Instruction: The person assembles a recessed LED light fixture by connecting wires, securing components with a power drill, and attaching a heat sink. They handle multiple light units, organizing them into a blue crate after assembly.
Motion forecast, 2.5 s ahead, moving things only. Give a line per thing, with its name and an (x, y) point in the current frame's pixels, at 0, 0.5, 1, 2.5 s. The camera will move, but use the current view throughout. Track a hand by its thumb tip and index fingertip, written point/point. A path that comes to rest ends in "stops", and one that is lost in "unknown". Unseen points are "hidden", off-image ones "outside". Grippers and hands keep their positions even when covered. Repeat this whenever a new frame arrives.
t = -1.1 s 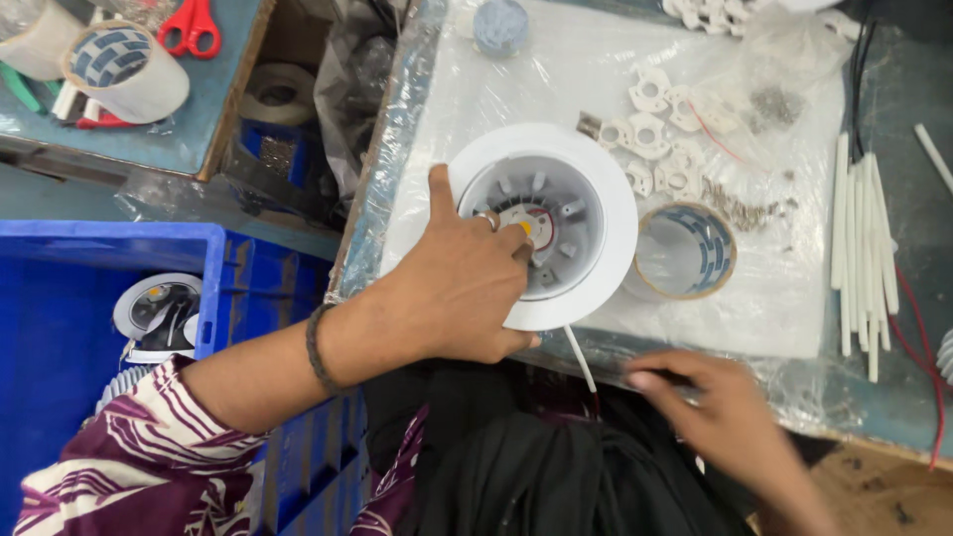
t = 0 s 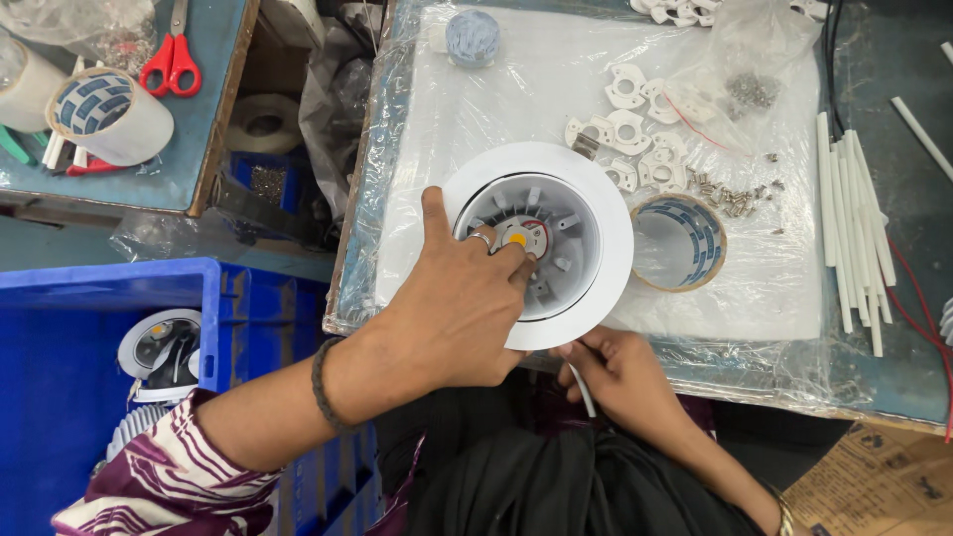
round white recessed LED light fixture with wire lead: (533, 246) (527, 243) (528, 248) (555, 245)
left hand: (519, 339)/(511, 264) (538, 355)/(481, 289) (527, 365)/(477, 305) (526, 247)/(556, 216)
right hand: (563, 345)/(553, 357) (558, 347)/(555, 346) (627, 331)/(621, 323) (774, 205)/(780, 202)

